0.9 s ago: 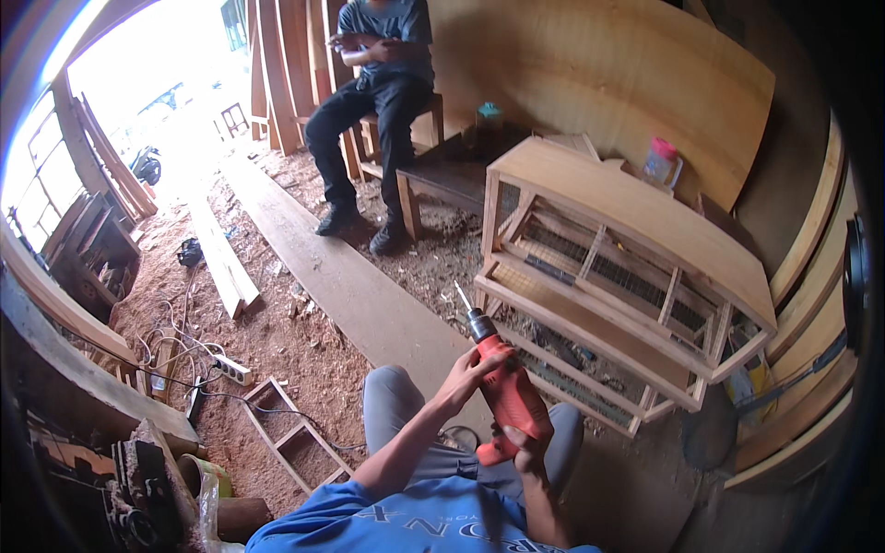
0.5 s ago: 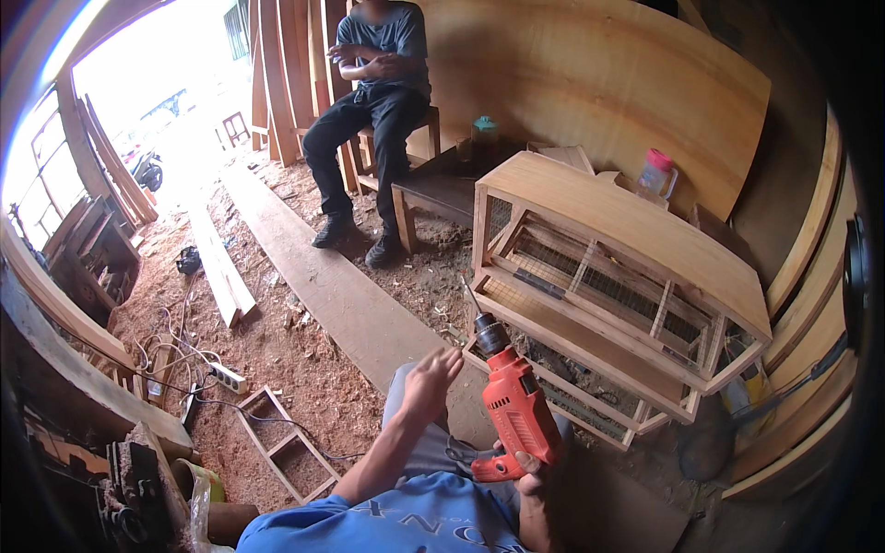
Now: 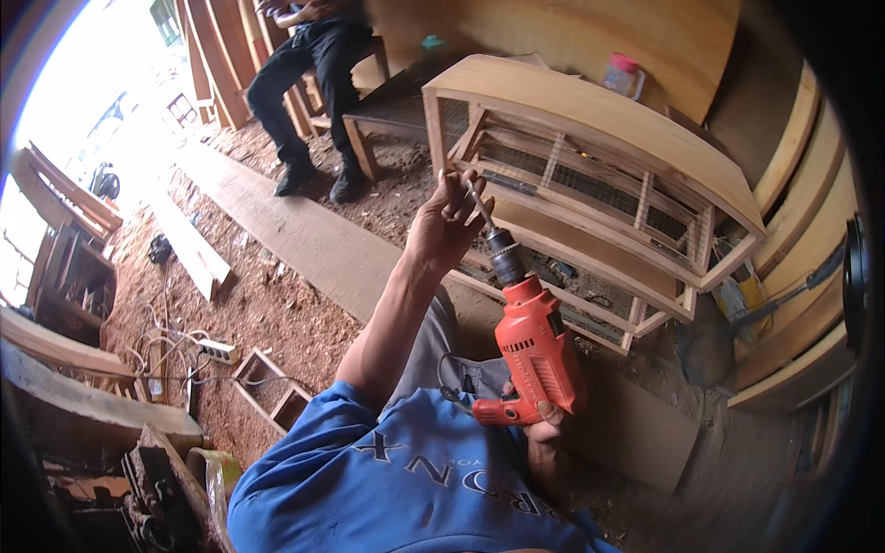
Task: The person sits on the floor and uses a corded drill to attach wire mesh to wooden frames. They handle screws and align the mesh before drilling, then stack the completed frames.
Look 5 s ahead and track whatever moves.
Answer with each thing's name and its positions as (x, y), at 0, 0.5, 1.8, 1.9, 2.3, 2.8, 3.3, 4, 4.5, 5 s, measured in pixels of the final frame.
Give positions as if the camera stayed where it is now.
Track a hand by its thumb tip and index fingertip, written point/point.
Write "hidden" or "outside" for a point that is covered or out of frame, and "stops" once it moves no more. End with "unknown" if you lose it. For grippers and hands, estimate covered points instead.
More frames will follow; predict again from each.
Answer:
red corded drill: (534, 348) (538, 352) (614, 402) (616, 409) (627, 426) (633, 439) (634, 435) (628, 433) stops
wooden cage frame with wire mesh: (581, 196) (581, 196) (585, 190) (587, 193) (587, 191) (587, 191) (594, 196) (596, 206) stops
left hand: (443, 178)/(454, 170) (477, 177)/(493, 173) (617, 190)/(606, 169) (617, 192)/(603, 170) (607, 195)/(601, 169) (596, 195)/(601, 168) (606, 207)/(613, 164) (601, 215)/(612, 177) (603, 214)/(613, 179) (614, 226)/(610, 173)
right hand: (542, 405)/(533, 361) (539, 409)/(534, 368) (615, 443)/(594, 402) (618, 450)/(598, 408) (624, 460)/(607, 416) (625, 476)/(609, 429) (622, 482)/(610, 433) (616, 481)/(599, 440) stops

